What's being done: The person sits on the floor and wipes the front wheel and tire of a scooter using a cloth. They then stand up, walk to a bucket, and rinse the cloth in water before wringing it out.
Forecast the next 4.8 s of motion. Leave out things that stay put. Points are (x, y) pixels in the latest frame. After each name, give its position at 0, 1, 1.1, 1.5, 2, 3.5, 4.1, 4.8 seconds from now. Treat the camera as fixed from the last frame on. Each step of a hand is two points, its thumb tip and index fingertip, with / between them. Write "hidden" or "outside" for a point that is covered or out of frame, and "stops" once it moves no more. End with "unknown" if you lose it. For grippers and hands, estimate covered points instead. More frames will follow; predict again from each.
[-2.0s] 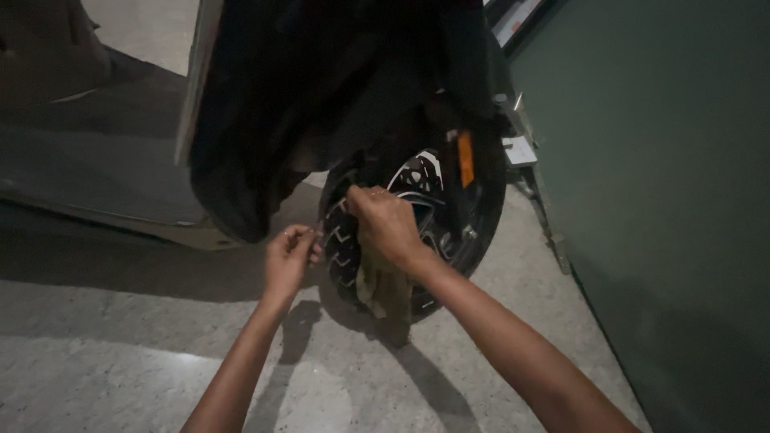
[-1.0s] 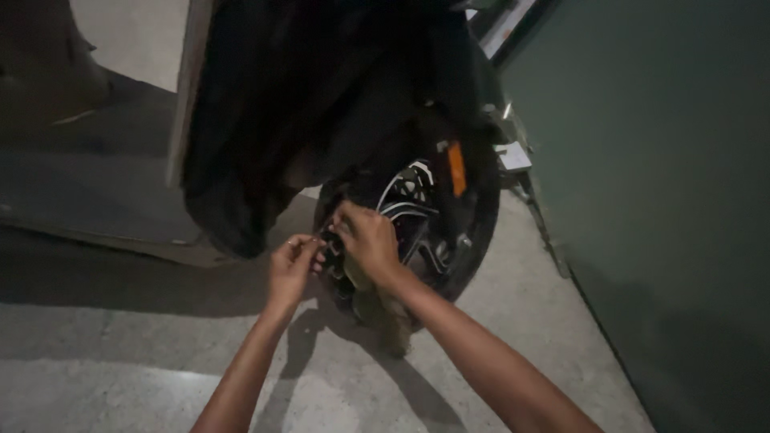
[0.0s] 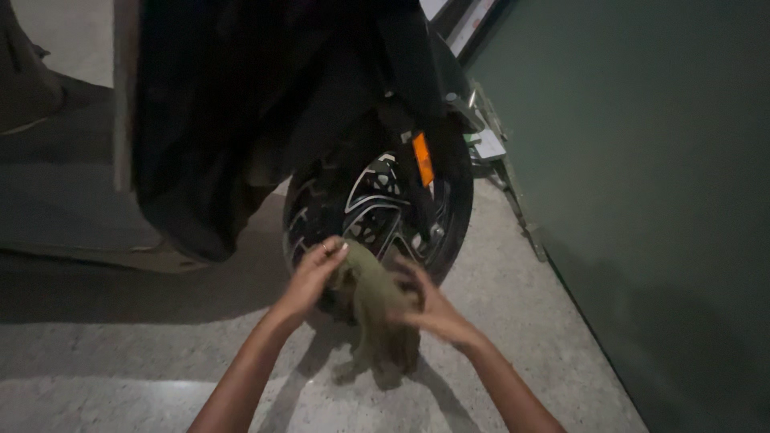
olive green cloth: (377, 310) (353, 279) (351, 286) (340, 255) (350, 289) (321, 356) (438, 337) (454, 345)
left hand: (343, 251)/(355, 249) (243, 239)/(243, 234) (243, 239)/(245, 234) (252, 236)/(253, 232) (251, 244)/(250, 237) (278, 249)/(279, 247) (324, 256)/(322, 254) (407, 325)/(409, 330)
right hand: (392, 312)/(399, 261) (304, 307)/(287, 290) (301, 315)/(284, 299) (293, 208)/(292, 188) (313, 336)/(314, 326) (317, 337)/(300, 320) (456, 303)/(453, 279) (484, 347)/(473, 298)

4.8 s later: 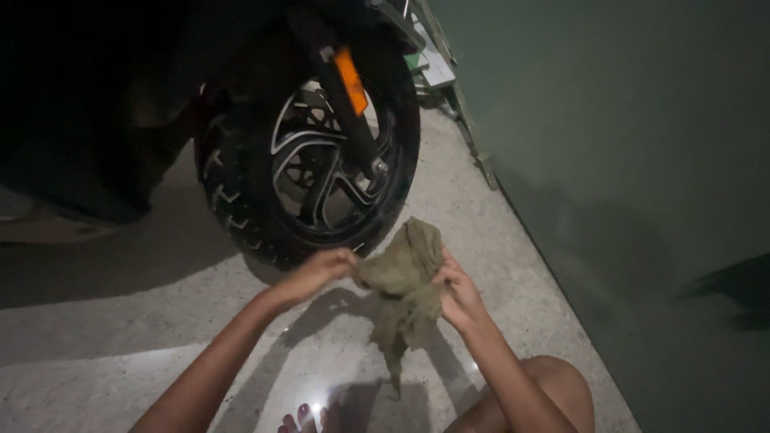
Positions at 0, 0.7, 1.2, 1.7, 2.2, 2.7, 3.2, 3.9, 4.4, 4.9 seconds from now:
olive green cloth: (403, 283) (374, 271) (386, 274) (404, 273) (388, 287) (376, 310) (363, 310) (247, 121) (247, 132) (291, 254)
left hand: (354, 269)/(357, 274) (316, 227)/(324, 229) (290, 227)/(302, 233) (303, 229)/(311, 234) (323, 224)/(324, 223) (333, 330)/(324, 327) (315, 285)/(315, 282) (115, 179)/(163, 188) (129, 185)/(168, 190) (134, 192)/(171, 196)
right hand: (432, 281)/(420, 234) (430, 309)/(424, 281) (466, 270)/(462, 267) (502, 250)/(501, 240) (475, 262)/(465, 258) (434, 322)/(429, 302) (383, 327)/(370, 303) (244, 154)/(241, 135) (279, 164)/(270, 142) (310, 291)/(292, 275)

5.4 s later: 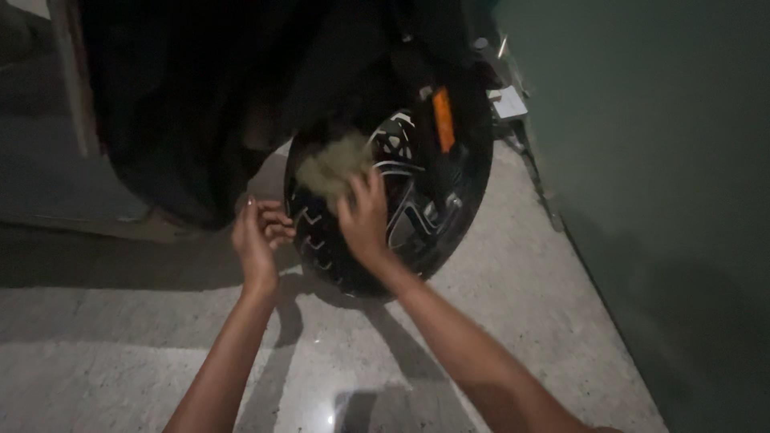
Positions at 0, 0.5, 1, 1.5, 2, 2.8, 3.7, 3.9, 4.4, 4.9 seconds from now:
olive green cloth: (334, 167) (375, 210) (446, 266) (376, 280) (419, 267) (446, 247) (354, 339) (406, 303) (377, 312) (433, 248)
left hand: (250, 202)/(276, 209) (258, 208)/(283, 215) (269, 212)/(292, 222) (308, 214)/(320, 225) (311, 210)/(321, 225) (309, 215)/(321, 228) (306, 210)/(321, 229) (311, 213)/(323, 230) (308, 212)/(321, 230) (317, 214)/(319, 230)
right hand: (344, 197)/(352, 174) (389, 233)/(390, 207) (453, 273)/(453, 262) (387, 290)/(376, 269) (418, 276)/(417, 270) (455, 251)/(454, 231) (377, 328)/(377, 313) (442, 287)/(437, 282) (385, 322)/(395, 299) (433, 260)/(443, 239)

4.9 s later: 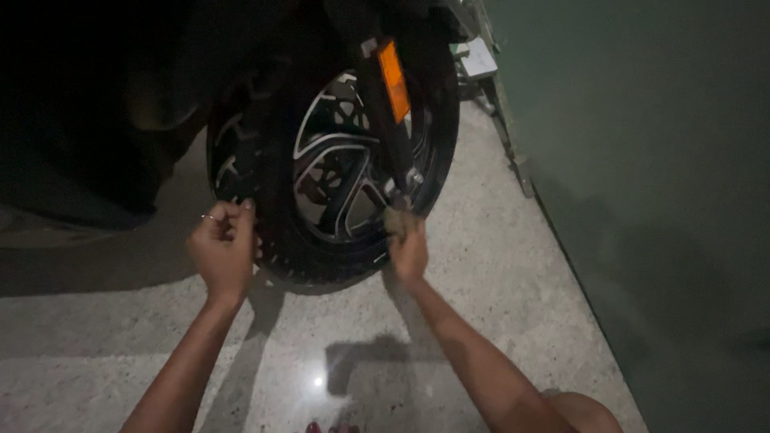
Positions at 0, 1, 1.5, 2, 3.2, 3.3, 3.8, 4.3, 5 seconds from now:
olive green cloth: (396, 225) (385, 246) (403, 259) (387, 242) (355, 233) (355, 222) (370, 239) (426, 216) (431, 222)
left hand: (249, 203)/(253, 221) (255, 211)/(256, 223) (255, 208)/(256, 224) (257, 209)/(256, 227) (263, 213)/(258, 228) (263, 214)/(258, 228) (282, 218)/(273, 223) (353, 260)/(351, 198) (362, 271)/(356, 206)
right hand: (397, 238)/(406, 215) (391, 242)/(379, 221) (403, 252)/(400, 232) (398, 234)/(390, 216) (358, 235)/(361, 215) (354, 216)/(365, 194) (380, 220)/(379, 202) (434, 199)/(443, 180) (419, 200)/(411, 184)

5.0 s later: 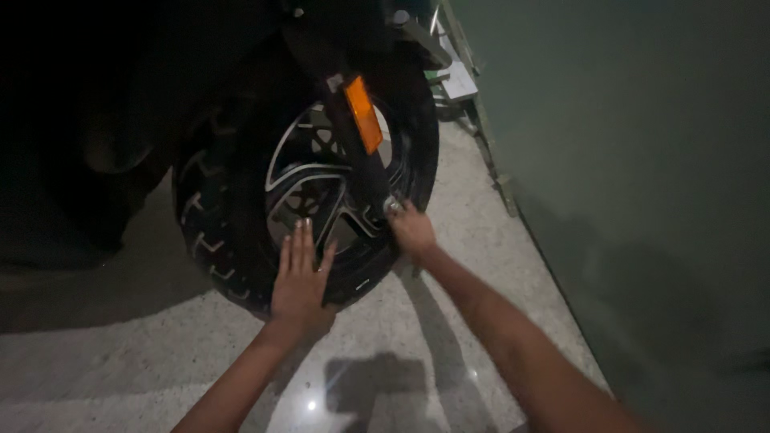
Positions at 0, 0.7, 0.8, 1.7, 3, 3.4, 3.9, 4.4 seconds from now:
olive green cloth: (410, 247) (415, 223) (420, 178) (403, 225) (377, 262) (361, 238) (358, 240) (377, 280)
right hand: (398, 224)/(389, 208) (422, 210)/(415, 195) (433, 194)/(431, 171) (410, 236)/(401, 203) (376, 244)/(396, 231) (367, 234)/(382, 222) (365, 228)/(368, 222) (379, 246)/(384, 241)

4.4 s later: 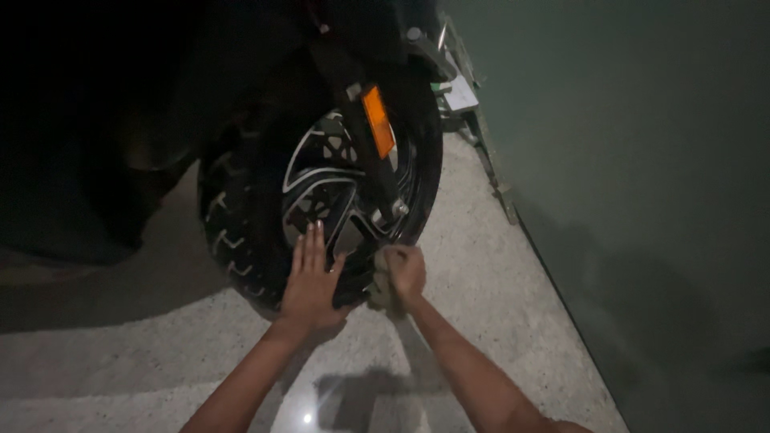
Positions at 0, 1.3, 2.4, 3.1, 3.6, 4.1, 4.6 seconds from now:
olive green cloth: (384, 283) (346, 239) (332, 238) (284, 179) (262, 252) (283, 184) (269, 308)
left hand: (353, 305)/(340, 249) (344, 310)/(326, 272) (311, 258)/(305, 247) (261, 242)/(237, 197) (207, 272)/(174, 214) (175, 298)/(131, 220) (180, 287)/(148, 206)
right hand: (386, 250)/(390, 245) (355, 211)/(358, 209) (334, 208)/(337, 191) (285, 142)/(294, 96) (183, 300)/(166, 269) (213, 221)/(207, 204) (274, 306)/(269, 300)

